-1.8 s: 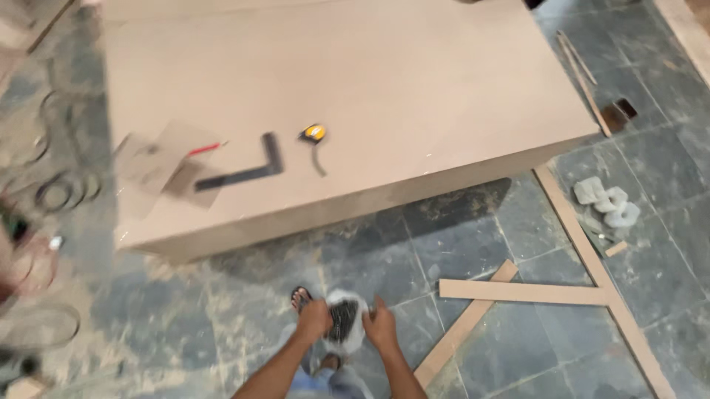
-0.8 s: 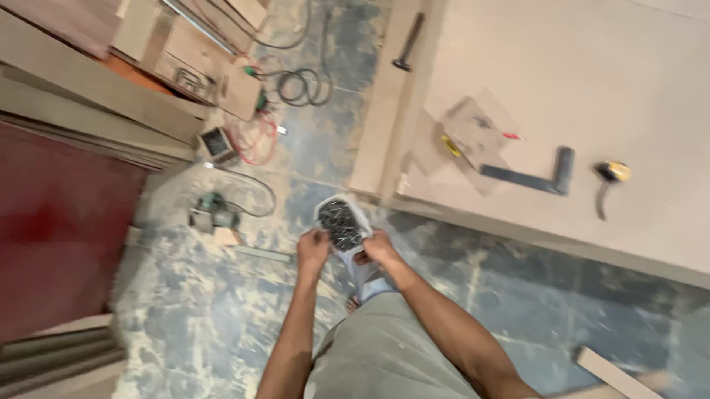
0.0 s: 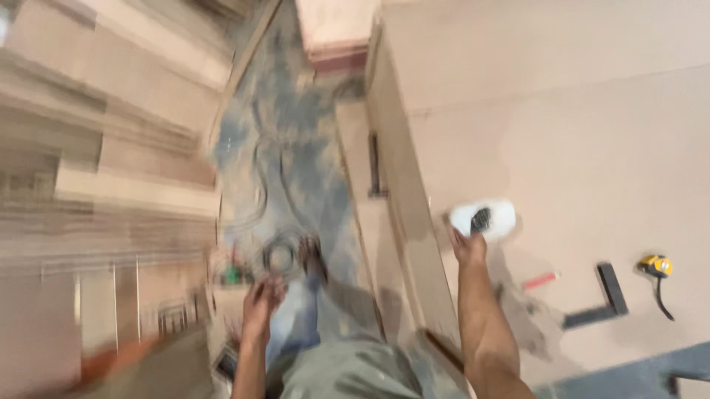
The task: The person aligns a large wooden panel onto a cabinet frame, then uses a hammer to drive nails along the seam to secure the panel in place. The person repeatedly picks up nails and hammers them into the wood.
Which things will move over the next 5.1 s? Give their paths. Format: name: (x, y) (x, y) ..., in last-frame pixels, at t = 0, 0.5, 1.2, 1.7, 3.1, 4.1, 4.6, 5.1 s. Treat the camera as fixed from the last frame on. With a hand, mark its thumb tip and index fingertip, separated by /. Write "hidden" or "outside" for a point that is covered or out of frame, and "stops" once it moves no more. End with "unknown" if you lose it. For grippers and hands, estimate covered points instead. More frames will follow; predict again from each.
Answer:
ball-peen hammer with wooden handle: (375, 166) (375, 166) (375, 166) (375, 166) (350, 123) (464, 217) (462, 218) (467, 214)
handful of steel nails: hidden hidden hidden hidden hidden hidden (516, 184) (491, 179)
left hand: (268, 279)/(270, 274) (282, 86)/(287, 91) outside outside (370, 78)/(364, 81) (487, 217)/(491, 219) (520, 182)/(520, 184) (508, 174)/(504, 176)
right hand: (474, 217)/(467, 208) (358, 126)/(356, 126) (350, 36)/(363, 44) (254, 39)/(286, 53) (350, 137)/(355, 140) (466, 217)/(462, 218) stops

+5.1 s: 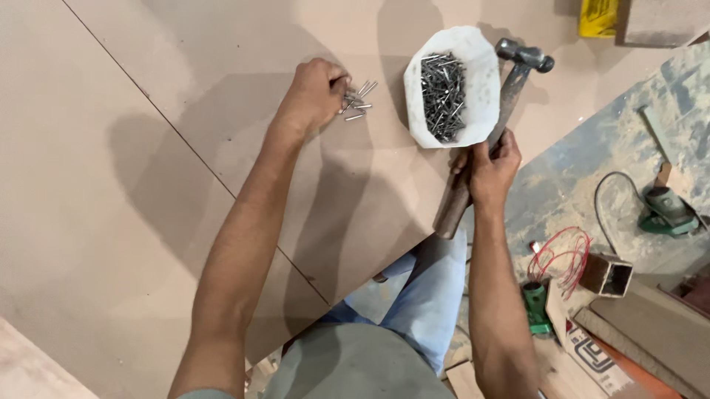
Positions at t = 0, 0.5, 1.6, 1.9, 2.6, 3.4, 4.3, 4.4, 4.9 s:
ball-peen hammer with wooden handle: (488, 137) (485, 132) (486, 155) (490, 152) (492, 222) (416, 328) (382, 338) (381, 341) (381, 345)
single steel nail: hidden hidden hidden hidden (305, 290) (316, 312) stops
left hand: (347, 77)/(350, 83) (361, 83)/(365, 79) (367, 71)/(367, 66) (363, 89)/(366, 88) (306, 298)/(303, 292) (319, 316)/(315, 312) stops
right hand: (477, 130)/(477, 130) (476, 127)/(474, 127) (478, 132)/(476, 138) (478, 133)/(477, 139) (479, 214)/(489, 185) (413, 325)/(412, 304) (409, 349)/(404, 325) (409, 353)/(405, 330) (414, 363)/(415, 345)

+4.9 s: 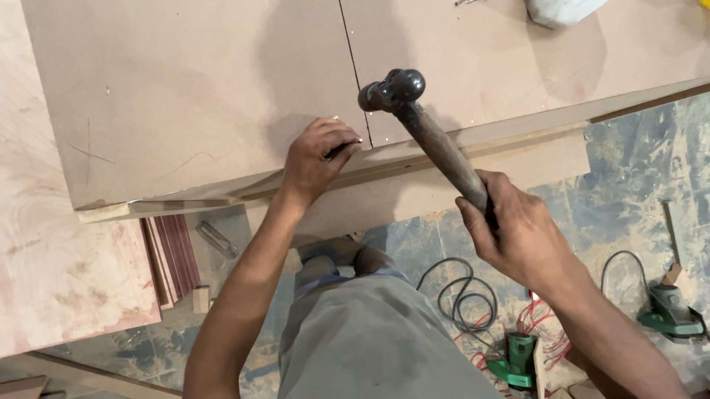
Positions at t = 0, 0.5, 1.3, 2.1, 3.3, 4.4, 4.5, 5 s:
ball-peen hammer with wooden handle: (444, 155) (451, 160) (438, 84) (456, 88) (467, 127) (409, 176) (413, 188) (404, 210)
large beige wooden panel: (197, 89) (197, 89) (197, 89) (194, 111) (203, 106) (209, 114) (213, 118) (211, 112)
left hand: (361, 148)/(357, 140) (358, 147)/(354, 140) (262, 120)/(268, 108) (102, 134)/(70, 122) (354, 168)/(325, 91) (342, 171)/(326, 92) (328, 150)/(325, 85) (362, 167)/(324, 88)
right hand: (466, 207)/(477, 183) (458, 206)/(469, 186) (456, 124)/(468, 99) (389, 154)/(389, 89) (471, 144)/(485, 116) (405, 176)/(407, 174) (401, 176)/(407, 177) (394, 203)/(402, 204)

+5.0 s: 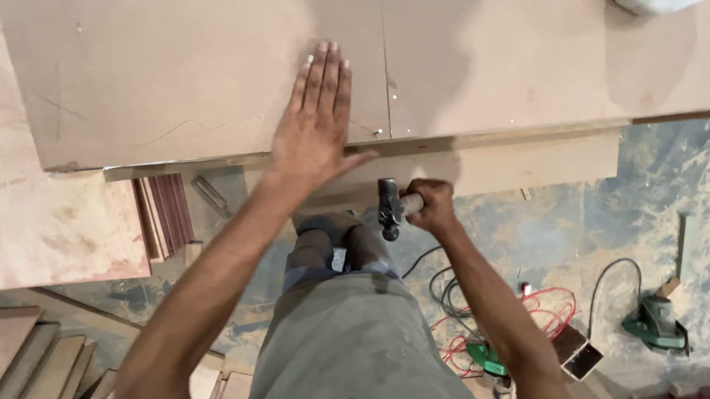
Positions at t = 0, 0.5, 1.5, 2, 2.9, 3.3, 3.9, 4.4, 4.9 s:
ball-peen hammer with wooden handle: (412, 204) (454, 212) (508, 105) (505, 106) (505, 106) (505, 106) (506, 107) (631, 194) (443, 176)
large beige wooden panel: (200, 75) (200, 75) (200, 75) (168, 59) (184, 67) (173, 45) (159, 115) stops
left hand: (373, 158)/(341, 60) (381, 150)/(354, 67) (388, 149)/(349, 66) (366, 113)/(357, 66) (388, 147)/(349, 66) stops
right hand: (402, 195)/(410, 197) (434, 208)/(445, 207) (475, 91)/(507, 73) outside (109, 163)/(40, 162) (99, 163)/(19, 161) (485, 112)/(513, 104) (512, 220)/(524, 207) (459, 220)/(473, 209)

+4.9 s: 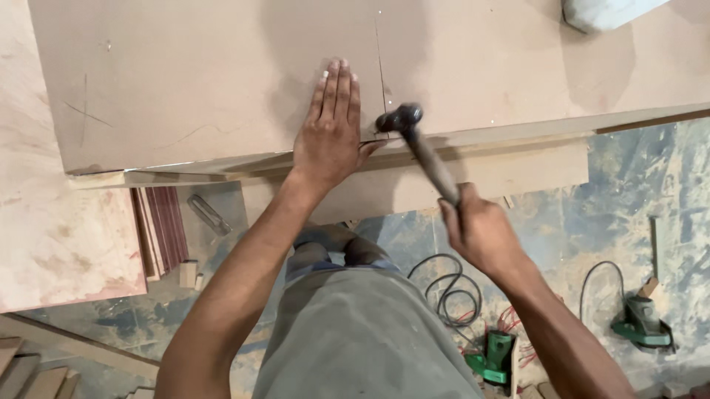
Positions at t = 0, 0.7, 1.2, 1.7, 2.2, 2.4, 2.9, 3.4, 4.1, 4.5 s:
ball-peen hammer with wooden handle: (436, 174) (419, 185) (493, 212) (427, 185) (417, 184) (422, 181) (424, 177) (441, 140) outside hidden
left hand: (384, 149)/(351, 80) (367, 154)/(352, 98) (363, 150)/(353, 101) (361, 151)/(351, 100) (365, 158)/(354, 102) (388, 154)/(353, 94) (373, 148)/(351, 99) (329, 156)/(321, 108) (335, 153)/(292, 95) (340, 148)/(296, 67)
right hand: (453, 213)/(464, 203) (434, 223)/(451, 204) (455, 228)/(452, 225) (428, 219)/(440, 213) (426, 215)/(441, 205) (424, 208)/(436, 202) (422, 199)/(430, 195) (448, 180)/(452, 141) outside (370, 51)/(388, 6)

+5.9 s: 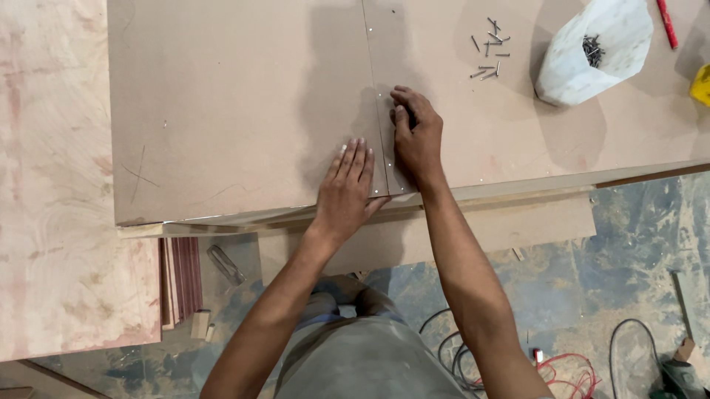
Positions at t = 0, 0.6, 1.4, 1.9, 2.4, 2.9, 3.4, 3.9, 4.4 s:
right hand: (401, 106)/(395, 91) (399, 108)/(394, 96) (398, 108)/(393, 96) (398, 108)/(394, 95) (425, 95)/(407, 104) (479, 90)/(443, 106) (502, 10)/outside (401, 115)/(410, 98) (403, 118)/(408, 104)

